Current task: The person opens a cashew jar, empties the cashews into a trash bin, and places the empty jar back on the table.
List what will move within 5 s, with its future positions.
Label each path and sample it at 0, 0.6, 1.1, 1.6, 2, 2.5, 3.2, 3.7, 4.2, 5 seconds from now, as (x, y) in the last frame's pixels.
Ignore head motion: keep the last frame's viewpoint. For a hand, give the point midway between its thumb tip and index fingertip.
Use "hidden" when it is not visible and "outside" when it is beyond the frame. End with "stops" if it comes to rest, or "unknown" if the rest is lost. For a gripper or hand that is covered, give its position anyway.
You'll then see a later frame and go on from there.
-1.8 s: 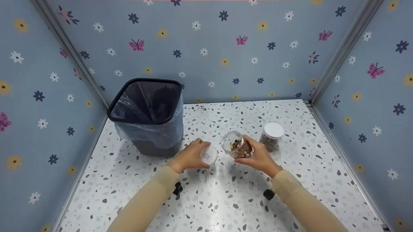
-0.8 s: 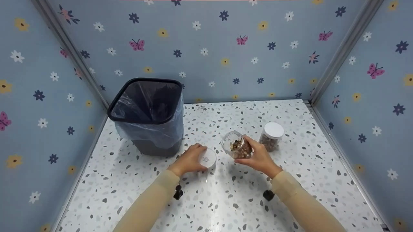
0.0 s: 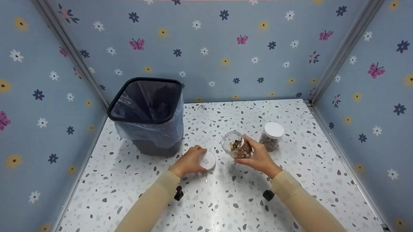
left hand: (203, 157) (202, 159) (202, 159) (202, 160) (202, 159) (203, 155) (203, 152) (203, 149) (202, 147) (201, 145)

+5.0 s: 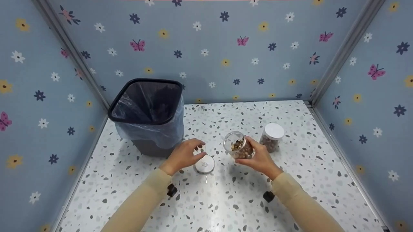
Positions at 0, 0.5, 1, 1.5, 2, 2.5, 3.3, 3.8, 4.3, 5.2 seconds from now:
left hand: (201, 146) (201, 144) (199, 141) (198, 138) (195, 135) (193, 131) (181, 121) (168, 112) (149, 105) (125, 100)

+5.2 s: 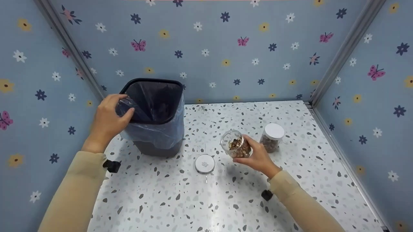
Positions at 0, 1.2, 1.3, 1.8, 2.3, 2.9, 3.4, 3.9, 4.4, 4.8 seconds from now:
clear plastic cashew jar: (236, 144) (236, 145) (236, 145) (235, 145) (235, 144) (234, 143) (234, 141) (232, 138) (231, 135) (229, 133)
left hand: (126, 99) (111, 96) (110, 96) (111, 99) stops
right hand: (232, 144) (233, 144) (233, 145) (232, 145) (232, 145) (231, 143) (230, 141) (228, 138) (227, 135) (226, 133)

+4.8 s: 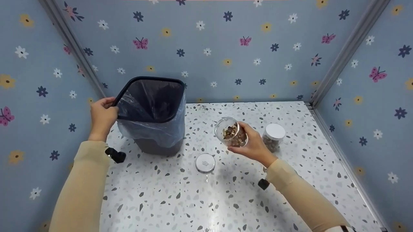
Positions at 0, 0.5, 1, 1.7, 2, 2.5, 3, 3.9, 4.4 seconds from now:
clear plastic cashew jar: (230, 133) (229, 129) (226, 126) (223, 120) (221, 118) (217, 115) (214, 111) (206, 103) (201, 100)
right hand: (227, 133) (225, 130) (223, 127) (220, 121) (218, 119) (214, 116) (212, 111) (204, 103) (199, 99)

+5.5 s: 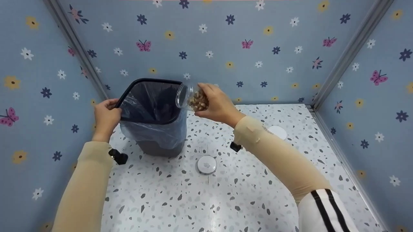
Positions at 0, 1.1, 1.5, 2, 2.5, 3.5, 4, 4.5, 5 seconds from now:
clear plastic cashew jar: (192, 98) (185, 96) (183, 95) (181, 94) (180, 95) (179, 95) (178, 95) stops
right hand: (192, 96) (186, 92) (183, 90) (181, 89) (180, 89) (180, 85) (178, 85) stops

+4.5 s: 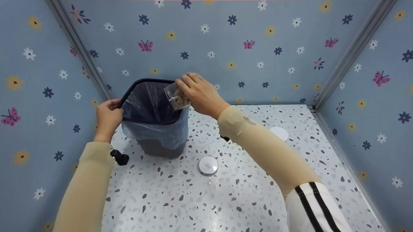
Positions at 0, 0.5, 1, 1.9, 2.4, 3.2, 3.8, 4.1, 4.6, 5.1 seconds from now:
clear plastic cashew jar: (178, 95) (177, 96) (176, 96) (174, 97) (173, 96) (172, 97) (170, 98) (170, 98) (170, 98) (172, 96)
right hand: (179, 86) (179, 85) (178, 85) (174, 86) (173, 86) (172, 88) (168, 90) (168, 90) (169, 89) (174, 85)

